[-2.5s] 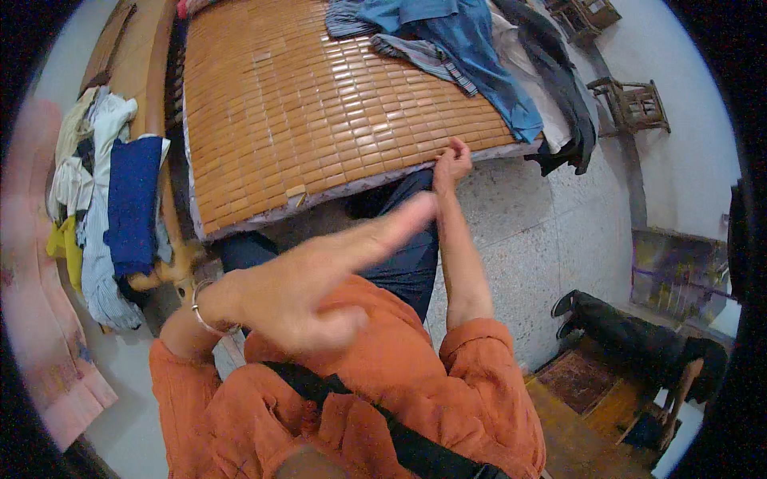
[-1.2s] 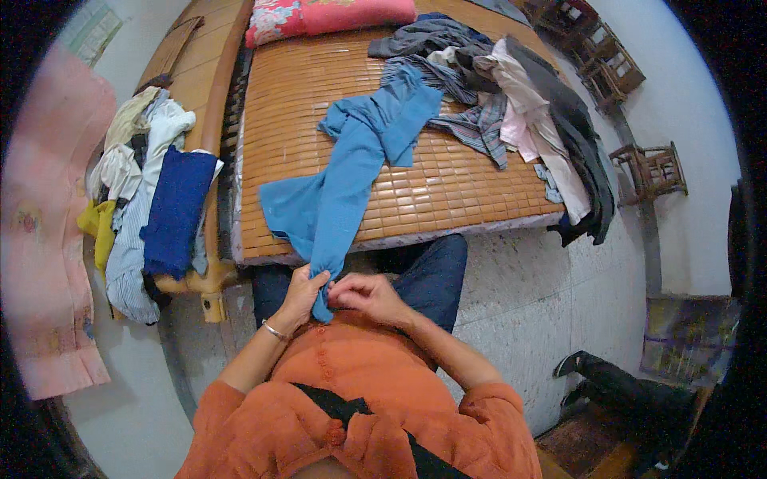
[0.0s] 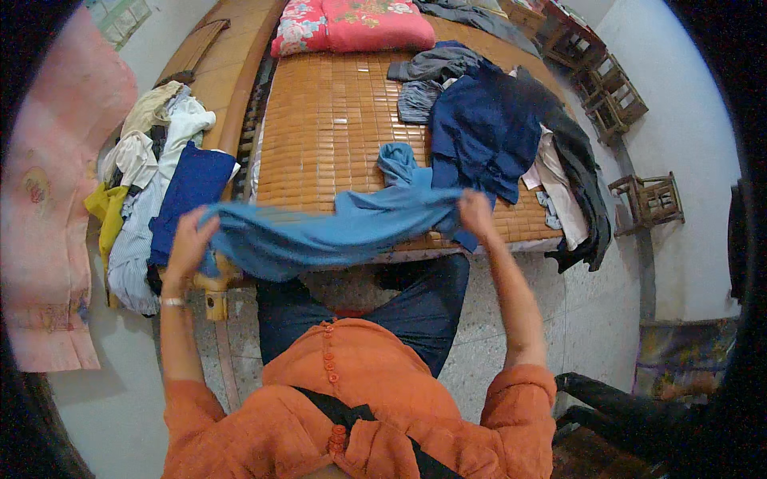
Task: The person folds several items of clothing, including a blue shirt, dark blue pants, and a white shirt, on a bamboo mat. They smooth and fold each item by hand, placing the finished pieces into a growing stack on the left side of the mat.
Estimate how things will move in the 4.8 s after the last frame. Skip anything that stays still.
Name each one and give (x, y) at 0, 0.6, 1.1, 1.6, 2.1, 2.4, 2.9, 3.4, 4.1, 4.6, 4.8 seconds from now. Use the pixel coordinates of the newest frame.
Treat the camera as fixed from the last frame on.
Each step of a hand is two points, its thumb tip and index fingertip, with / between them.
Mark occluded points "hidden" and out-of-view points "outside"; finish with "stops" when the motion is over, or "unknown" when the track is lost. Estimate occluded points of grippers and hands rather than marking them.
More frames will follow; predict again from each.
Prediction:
light blue polo shirt: (342, 228) (373, 177) (367, 199) (364, 196) (355, 210) (323, 210) (326, 192) (323, 199) (278, 199) (301, 224) (312, 226)
left hand: (215, 219)/(219, 214) (228, 242)/(242, 222) (253, 270)/(265, 256) (215, 247)/(221, 233) (224, 271)/(231, 258) (229, 267)/(233, 253) (214, 245)/(215, 237) (210, 234)/(210, 228) (213, 251)/(214, 249) (233, 269)/(235, 264) (235, 235)/(233, 233)
right hand: (459, 199)/(461, 202) (536, 240)/(539, 233) (486, 274)/(486, 266) (518, 270)/(515, 260) (451, 272)/(456, 264) (413, 263)/(426, 259) (486, 254)/(484, 260) (448, 281)/(449, 266) (493, 280)/(493, 276) (479, 274)/(480, 271) (475, 261)/(475, 257)

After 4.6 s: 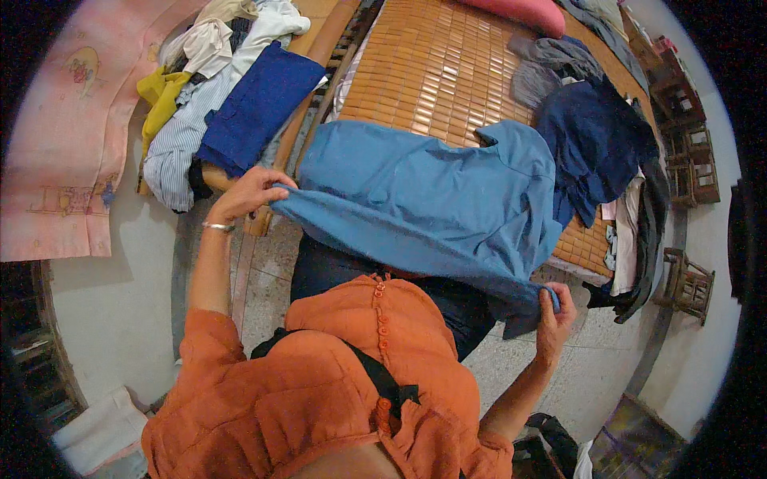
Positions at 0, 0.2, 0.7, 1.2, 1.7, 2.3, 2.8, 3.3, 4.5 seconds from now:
light blue polo shirt: (431, 204) (431, 202) (439, 190) (434, 190) (427, 195) (453, 208) (420, 185) (430, 12) (443, 127)
left hand: (287, 196)/(290, 191) (298, 157)/(296, 155) (329, 138)/(326, 136) (289, 165)/(287, 164) (271, 183)/(268, 180) (134, 158)/(129, 158) (164, 59)/(168, 50) (152, 165)/(160, 159) (370, 198)/(359, 185)
right hand: (543, 293)/(546, 291) (545, 279)/(547, 275) (548, 242)/(550, 230) (522, 136)/(516, 130) (484, 151)/(482, 146) (615, 253)/(625, 242) (608, 184)/(622, 148) (631, 69)/(630, 59) (429, 221)/(418, 210)

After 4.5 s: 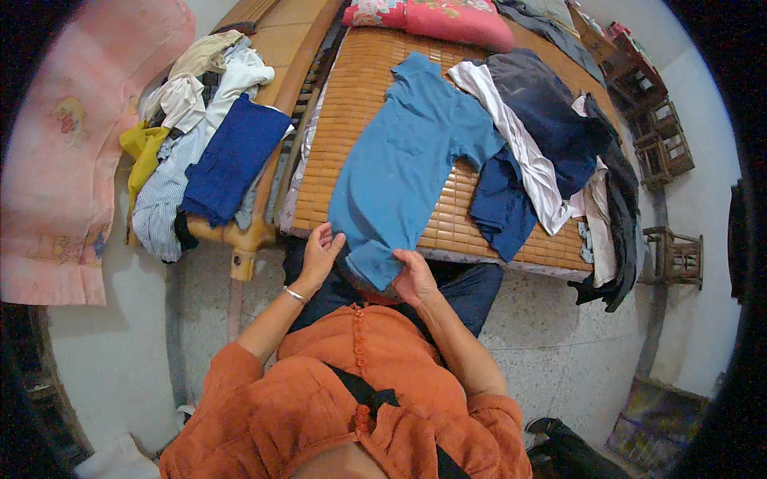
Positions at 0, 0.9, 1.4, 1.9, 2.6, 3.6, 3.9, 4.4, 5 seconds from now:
light blue polo shirt: (401, 162) (400, 181) (368, 199) (378, 190) (366, 178) (354, 207) (355, 208) (349, 216) (364, 211)
left hand: (342, 236)/(331, 225) (326, 236)/(337, 231) (270, 273)/(272, 252) (344, 246)/(347, 222) (381, 185)/(394, 188) (281, 265)/(274, 257) (288, 260)/(289, 259) (270, 270)/(274, 256) (294, 244)/(309, 239)
right hand: (397, 250)/(387, 242) (393, 264)/(373, 253) (330, 321)/(329, 327) (459, 200)/(471, 203) (415, 175)/(419, 164) (329, 322)/(305, 297) (325, 315)/(303, 306) (372, 309)/(358, 300) (436, 237)/(426, 230)

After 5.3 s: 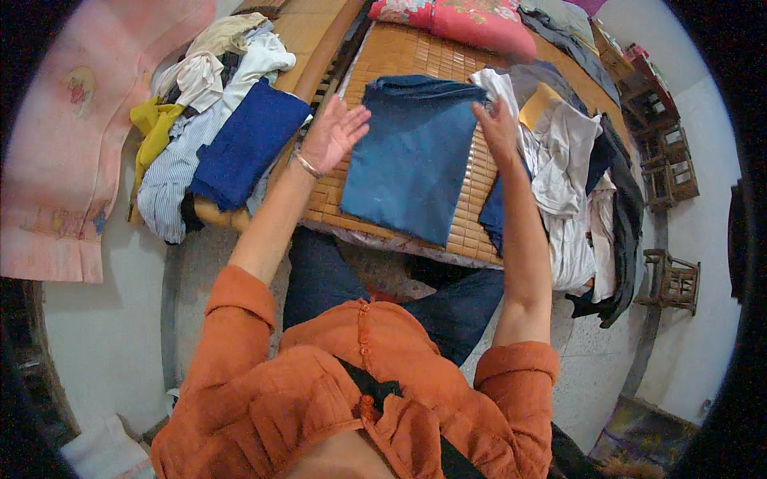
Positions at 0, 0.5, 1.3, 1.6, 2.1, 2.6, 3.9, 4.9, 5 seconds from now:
light blue polo shirt: (410, 158) (415, 158) (438, 226) (430, 194) (411, 183) (409, 184) (399, 175) stops
left hand: (349, 110)/(354, 99) (362, 220)/(382, 198) (345, 179)/(367, 163) (383, 105)/(393, 84) (371, 224)/(380, 202) (357, 230)/(351, 206) (335, 212)/(341, 218) (345, 218)/(350, 219) (347, 219)/(351, 219)
right hand: (480, 112)/(492, 101) (422, 235)/(418, 208) (524, 220)/(517, 198) (517, 128)/(517, 112) (430, 226)/(432, 205) (451, 228)/(461, 220) (412, 222)/(413, 210) (403, 241)/(404, 229) (402, 241)/(403, 230)

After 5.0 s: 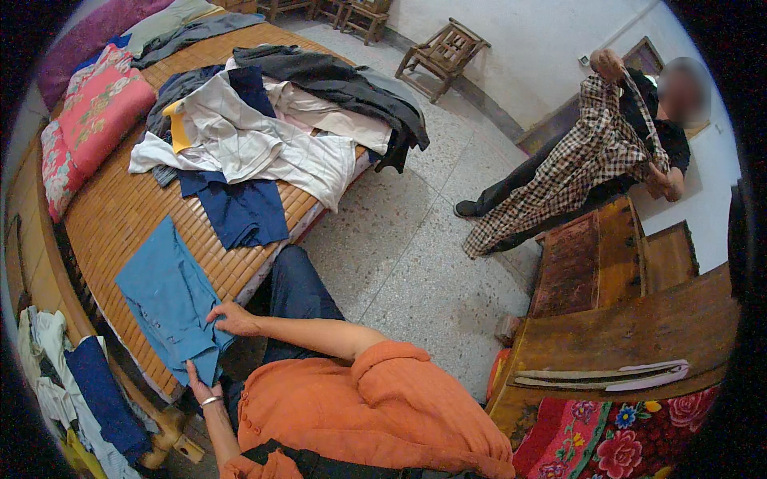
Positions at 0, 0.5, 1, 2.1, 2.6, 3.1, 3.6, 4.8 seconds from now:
light blue polo shirt: (171, 299) (172, 300) (174, 299) (183, 315) (171, 293) (171, 289) (183, 313) (164, 333)
left hand: (187, 362)/(193, 355) (186, 360)/(192, 356) (189, 360)/(193, 356) (181, 365)/(182, 359) (180, 323)/(168, 319) (182, 336)/(187, 331) (173, 341)/(184, 339) (147, 349)/(140, 345)
right hand: (219, 328)/(211, 321) (220, 332)/(211, 325) (236, 332)/(205, 316) (233, 317)/(221, 315) (196, 285)/(185, 255) (193, 315)/(182, 302) (199, 356)/(192, 350) (210, 326)/(196, 302)

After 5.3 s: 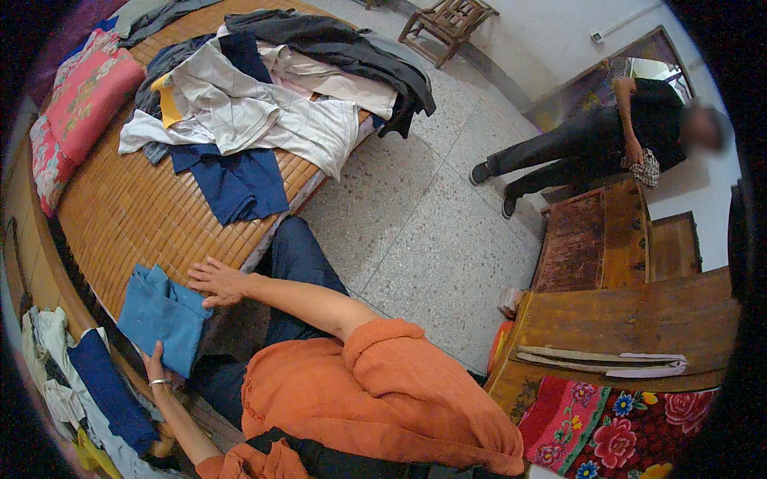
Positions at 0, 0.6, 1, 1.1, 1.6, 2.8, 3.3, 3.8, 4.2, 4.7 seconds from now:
light blue polo shirt: (164, 319) (165, 317) (164, 317) (164, 318) (166, 316) (165, 312) (169, 313) (162, 354) (72, 415) (105, 388)
left hand: (157, 341)/(144, 335) (158, 340)/(147, 334) (158, 340)/(145, 335) (158, 340)/(145, 336) (160, 340)/(149, 336) (158, 334)/(134, 331) (184, 297)/(169, 297) (157, 358)/(160, 351) (76, 418)/(65, 412) (134, 388)/(105, 374)
right hand: (205, 309)/(191, 285) (205, 307)/(191, 284) (205, 308)/(191, 284) (205, 308)/(190, 284) (205, 307)/(192, 284) (201, 285)/(188, 268) (191, 309)/(176, 293) (197, 308)/(184, 297) (220, 285)/(213, 276) (224, 285)/(217, 278)

